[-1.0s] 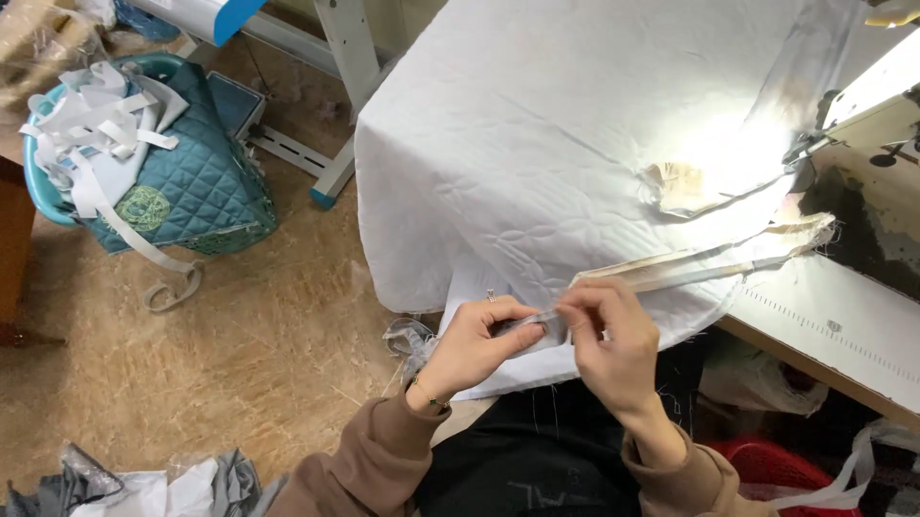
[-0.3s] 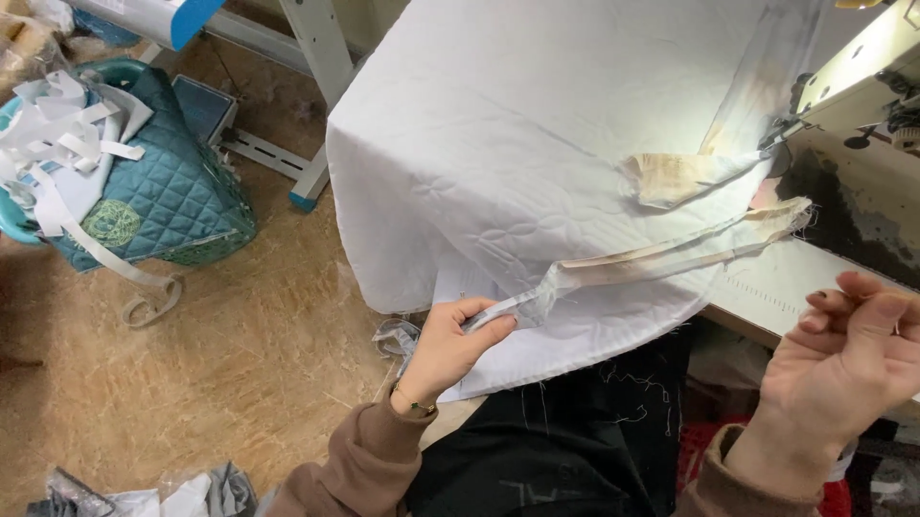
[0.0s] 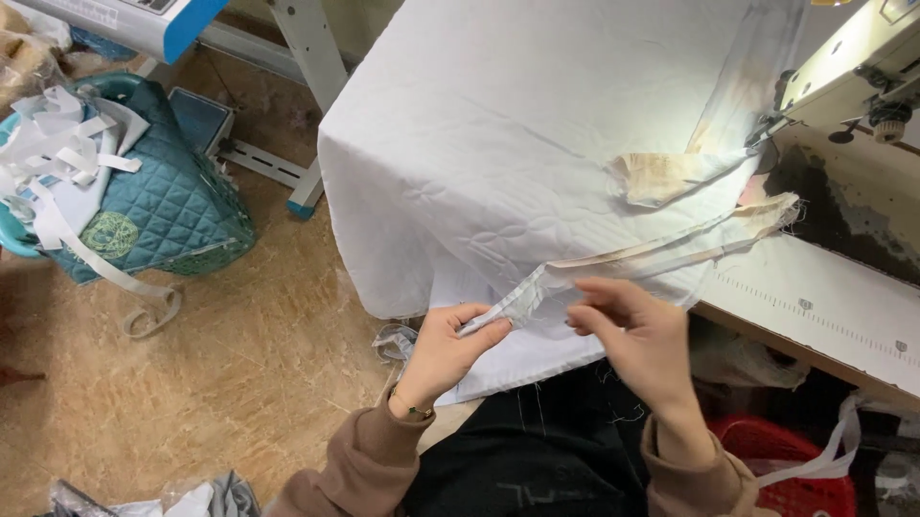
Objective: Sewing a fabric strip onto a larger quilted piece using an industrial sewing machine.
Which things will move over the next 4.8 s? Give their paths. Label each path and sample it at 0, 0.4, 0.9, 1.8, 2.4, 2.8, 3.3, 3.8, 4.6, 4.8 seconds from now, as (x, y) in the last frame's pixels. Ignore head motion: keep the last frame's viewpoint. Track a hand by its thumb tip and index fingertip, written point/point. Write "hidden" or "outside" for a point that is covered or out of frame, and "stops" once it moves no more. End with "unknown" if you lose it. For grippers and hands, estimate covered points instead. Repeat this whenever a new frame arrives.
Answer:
long beige and grey fabric strip: (604, 264) (583, 262) (599, 267) (598, 271) (600, 272) (597, 271) (591, 286) (588, 285) (611, 336) (575, 348)
left hand: (510, 323)/(509, 333) (501, 326)/(498, 320) (508, 325)/(497, 343) (503, 328)/(515, 334) (489, 327)/(502, 325) (490, 330)/(500, 332) (476, 336)/(483, 331) (477, 339)/(485, 338) (584, 342)/(594, 321) (590, 336)/(612, 318)
right hand: (572, 312)/(576, 286) (568, 258)/(569, 260) (590, 343)/(589, 345) (560, 329)/(562, 319) (754, 351)/(750, 351) (675, 395)/(675, 377) (614, 326)/(619, 336) (781, 490)/(806, 457) (567, 405)/(578, 377) (631, 365)/(631, 341)

